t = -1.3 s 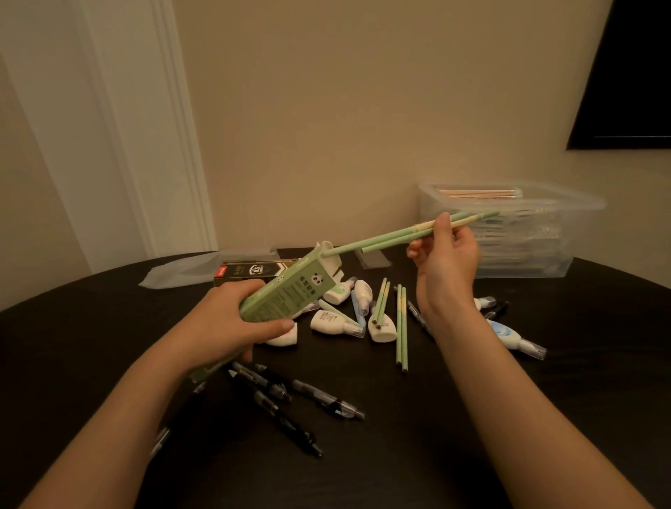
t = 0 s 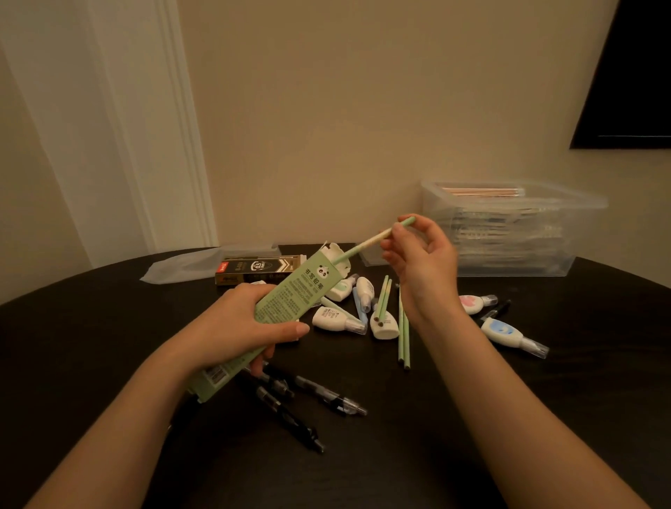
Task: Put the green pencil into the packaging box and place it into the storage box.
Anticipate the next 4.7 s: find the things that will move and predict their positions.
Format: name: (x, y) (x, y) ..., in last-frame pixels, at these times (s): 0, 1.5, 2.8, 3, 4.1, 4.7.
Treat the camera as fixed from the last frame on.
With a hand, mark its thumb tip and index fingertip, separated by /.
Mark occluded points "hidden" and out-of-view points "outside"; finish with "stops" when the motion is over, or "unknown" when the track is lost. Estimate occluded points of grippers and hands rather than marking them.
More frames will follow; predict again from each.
green pencil box: (273, 318) (260, 306) (275, 325) (268, 320) (279, 320) (275, 325)
pair of green pencils: (384, 299) (400, 313) (362, 248) (349, 248) hidden hidden
pair of green pencils: (404, 334) (404, 334) (404, 334) (405, 333) (410, 332) (394, 283)
left hand: (311, 325)/(307, 302) (291, 305)/(282, 287) (310, 331)/(308, 312) (307, 322)/(305, 305) (310, 329)/(303, 306) (309, 330)/(304, 310)
right hand: (392, 224)/(393, 215) (376, 293)/(390, 285) (370, 230)/(361, 239) (323, 255)/(321, 246) (391, 306)/(399, 294) (379, 247)/(386, 255)

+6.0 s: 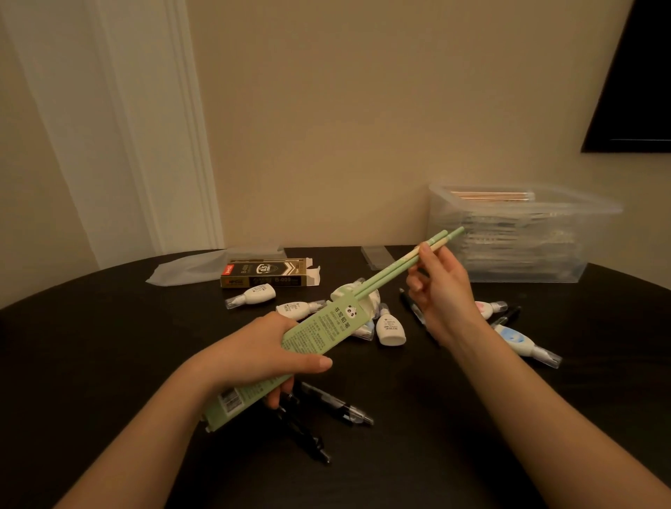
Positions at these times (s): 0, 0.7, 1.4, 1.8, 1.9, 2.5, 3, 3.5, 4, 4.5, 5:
green pencil box: (294, 352) (284, 326) (287, 340) (287, 340) (287, 340) (285, 329) (318, 311) (375, 297) (382, 304) stops
pair of green pencils: (404, 263) (398, 261) (387, 265) (374, 270) (372, 274) hidden hidden hidden hidden hidden hidden
left hand: (330, 361)/(325, 342) (316, 339)/(308, 318) (326, 352)/(324, 333) (328, 350)/(326, 327) (328, 350)/(326, 326) (325, 326)/(321, 314) (338, 282)/(350, 285) (375, 266)/(381, 256) (385, 248)/(384, 228) (381, 248)/(366, 218) (381, 226)/(386, 228)
right hand: (419, 244)/(409, 250) (417, 244)/(407, 252) (391, 254)/(385, 260) (404, 242)/(387, 241) (397, 248)/(386, 249) (354, 269)/(335, 258) (356, 242)/(347, 216) (374, 236)/(388, 214) (386, 251)/(390, 236) (385, 223)/(377, 227) (392, 234)/(381, 229)

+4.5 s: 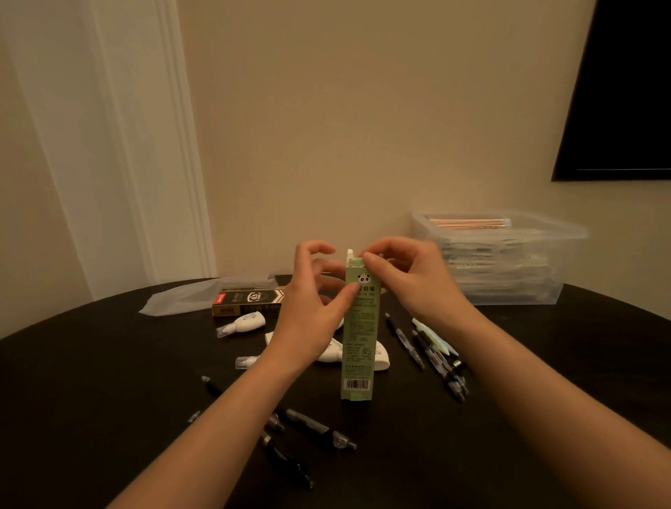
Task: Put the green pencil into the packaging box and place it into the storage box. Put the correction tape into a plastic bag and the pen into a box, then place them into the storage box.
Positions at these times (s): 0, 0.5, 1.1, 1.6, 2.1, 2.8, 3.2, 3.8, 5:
green pencil box: (361, 330) (362, 332) (361, 333) (429, 252) (477, 185) (479, 221) (480, 232) hidden hidden
left hand: (360, 279)/(344, 252) (359, 258)/(363, 260) (358, 273)/(361, 266) (412, 279)/(417, 277) (446, 183)/(450, 195) (465, 223)/(460, 215) (459, 213)/(456, 220) (424, 227)/(417, 232) (312, 328)/(314, 314)
right hand: (362, 255)/(355, 259) (370, 265)/(359, 261) (366, 280)/(357, 265) (481, 202)/(473, 204) (521, 146)/(512, 159) (499, 216)/(506, 224) (496, 210)/(499, 223) (434, 219)/(428, 224) (348, 322)/(345, 324)

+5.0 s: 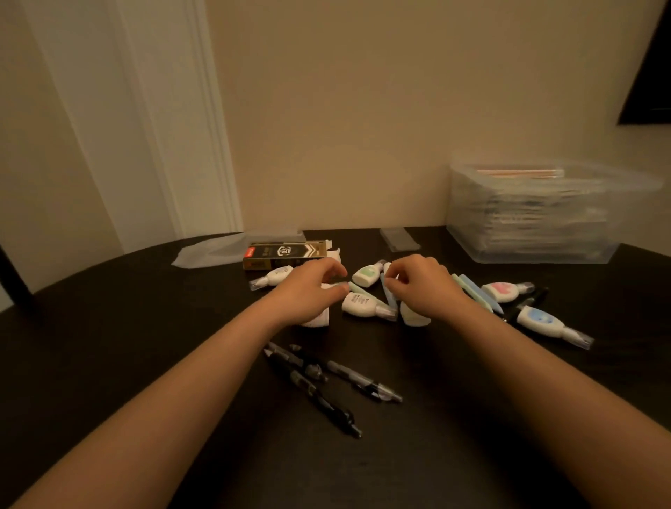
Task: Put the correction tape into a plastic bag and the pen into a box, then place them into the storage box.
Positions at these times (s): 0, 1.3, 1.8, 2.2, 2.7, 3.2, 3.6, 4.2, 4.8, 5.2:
small clear plastic case: (399, 239) (371, 241) (317, 262) (320, 268) (331, 277) (339, 280) (335, 279) (342, 279) (343, 281) (344, 285)
pastel green pen: (366, 295) (366, 295) (366, 295) (372, 299) (395, 240) (348, 288) (336, 293) (340, 291) (345, 291) (347, 295)
pastel blue pen: (389, 294) (389, 294) (389, 294) (389, 294) (389, 294) (389, 294) (390, 294) (390, 294) (412, 240) (391, 251)
left hand: (351, 283)/(351, 269) (399, 260)/(393, 181) (338, 278)/(313, 228) (338, 286)/(315, 238) (353, 296)/(334, 238) (362, 302)/(344, 237) (353, 301)/(336, 237) (358, 291)/(341, 231) (366, 291)/(345, 227) (368, 296)/(350, 231)
right hand: (386, 278)/(382, 280) (389, 213)/(366, 223) (366, 269)/(360, 266) (354, 292)/(363, 281) (408, 226)/(409, 218) (365, 272)/(360, 260) (367, 271)/(347, 277) (384, 294)/(387, 276) (418, 234)/(431, 210) (399, 245)/(414, 221)

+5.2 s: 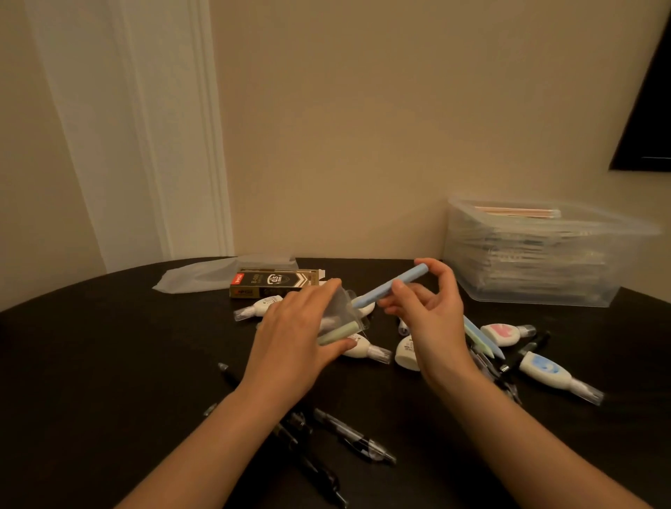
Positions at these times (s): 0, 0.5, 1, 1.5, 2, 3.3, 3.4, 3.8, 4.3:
small clear plastic case: (335, 319) (337, 318) (340, 318) (350, 323) (348, 325) (354, 328) stops
pastel green pen: (339, 333) (344, 333) (347, 331) (352, 338) (349, 339) (360, 344) stops
pastel blue pen: (388, 287) (338, 324) (338, 322) (347, 326) (346, 328) (352, 332) stops
pastel green pen: (478, 340) (478, 340) (478, 340) (478, 340) (476, 339) (414, 303) (400, 314) (370, 335) (365, 332)
left hand: (361, 333)/(345, 263) (364, 337)/(343, 265) (362, 336)/(345, 266) (363, 347)/(358, 277) (364, 341)/(356, 271) (379, 344)/(360, 272) (381, 345)/(363, 272) (381, 353)/(367, 279) (380, 346)/(367, 271)
right hand: (396, 280)/(412, 256) (365, 296)/(339, 303) (395, 283)/(363, 275) (463, 314)/(465, 315) (449, 316)/(452, 307) (424, 269)/(418, 261) (406, 279)/(403, 269) (374, 311)/(366, 312) (405, 288)/(391, 282)

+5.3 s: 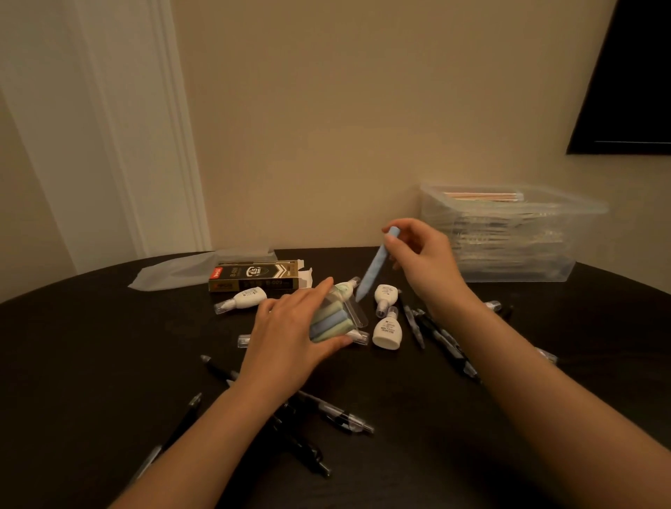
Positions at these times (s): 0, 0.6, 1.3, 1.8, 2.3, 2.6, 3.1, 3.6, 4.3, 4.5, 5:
small clear plastic case: (330, 318) (335, 319) (323, 313) (312, 300) (316, 323) (320, 321) (344, 312) (357, 322) (347, 319) stops
pastel green pen: (334, 331) (339, 332) (329, 326) (326, 307) (326, 316) (333, 315) (356, 310) (374, 322) (362, 319) stops
pastel blue pen: (329, 321) (333, 324) (324, 316) (314, 303) (320, 308) (323, 312) (345, 307) (365, 322) (353, 319) stops
pastel green pen: (327, 311) (331, 313) (319, 307) (305, 298) (313, 305) (315, 309) (337, 304) (354, 322) (344, 319) stops
pastel blue pen: (376, 264) (351, 288) (318, 298) (304, 297) (311, 305) (314, 307) (341, 299) (353, 322) (339, 319) stops
left hand: (355, 330)/(336, 260) (358, 335)/(340, 266) (349, 332)/(327, 264) (349, 313)/(316, 253) (346, 308)/(310, 274) (356, 323)/(321, 275) (379, 318)/(350, 275) (351, 306)/(345, 273) (340, 285)/(349, 277) (337, 288)/(348, 278) (333, 289)/(343, 280)
right hand: (386, 233)/(379, 228) (370, 265)/(365, 259) (354, 278)/(325, 290) (344, 290)/(337, 257) (346, 288)/(343, 284) (344, 294)/(342, 296) (362, 284)/(358, 273) (373, 267)/(362, 267) (358, 287)/(351, 282) stops

